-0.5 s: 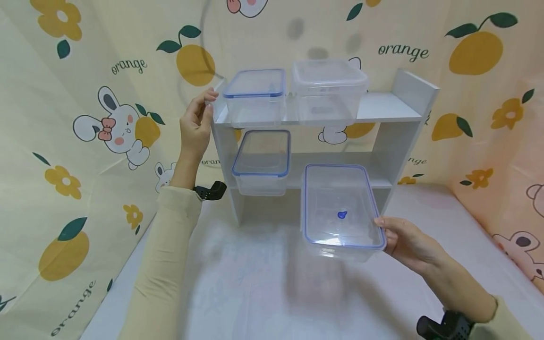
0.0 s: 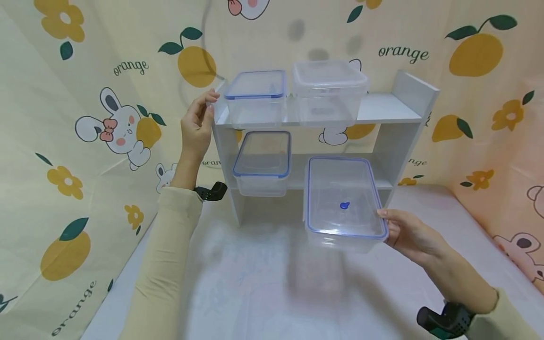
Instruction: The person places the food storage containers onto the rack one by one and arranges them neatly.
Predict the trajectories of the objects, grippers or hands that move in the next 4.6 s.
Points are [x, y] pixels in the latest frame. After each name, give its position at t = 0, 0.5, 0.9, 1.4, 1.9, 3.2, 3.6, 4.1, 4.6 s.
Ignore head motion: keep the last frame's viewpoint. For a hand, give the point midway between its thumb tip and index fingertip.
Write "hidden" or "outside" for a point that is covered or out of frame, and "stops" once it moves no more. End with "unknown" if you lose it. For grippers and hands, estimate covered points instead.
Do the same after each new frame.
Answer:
large clear container with blue-rimmed lid and blue valve: hidden [343, 197] [339, 194] [335, 192] [333, 188] [332, 186] [332, 183] [331, 178] [331, 174]

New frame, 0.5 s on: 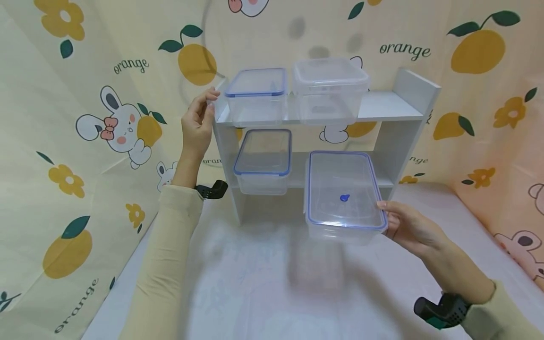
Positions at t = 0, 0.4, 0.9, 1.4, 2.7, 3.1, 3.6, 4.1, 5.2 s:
large clear container with blue-rimmed lid and blue valve: [343, 195] [340, 192] [336, 190] [334, 187] [333, 184] [332, 181] [332, 176] [332, 172] [331, 171]
right hand: [380, 202] [376, 198] [372, 195] [368, 191] [368, 205] [368, 200] [367, 192] [367, 185] [366, 189]

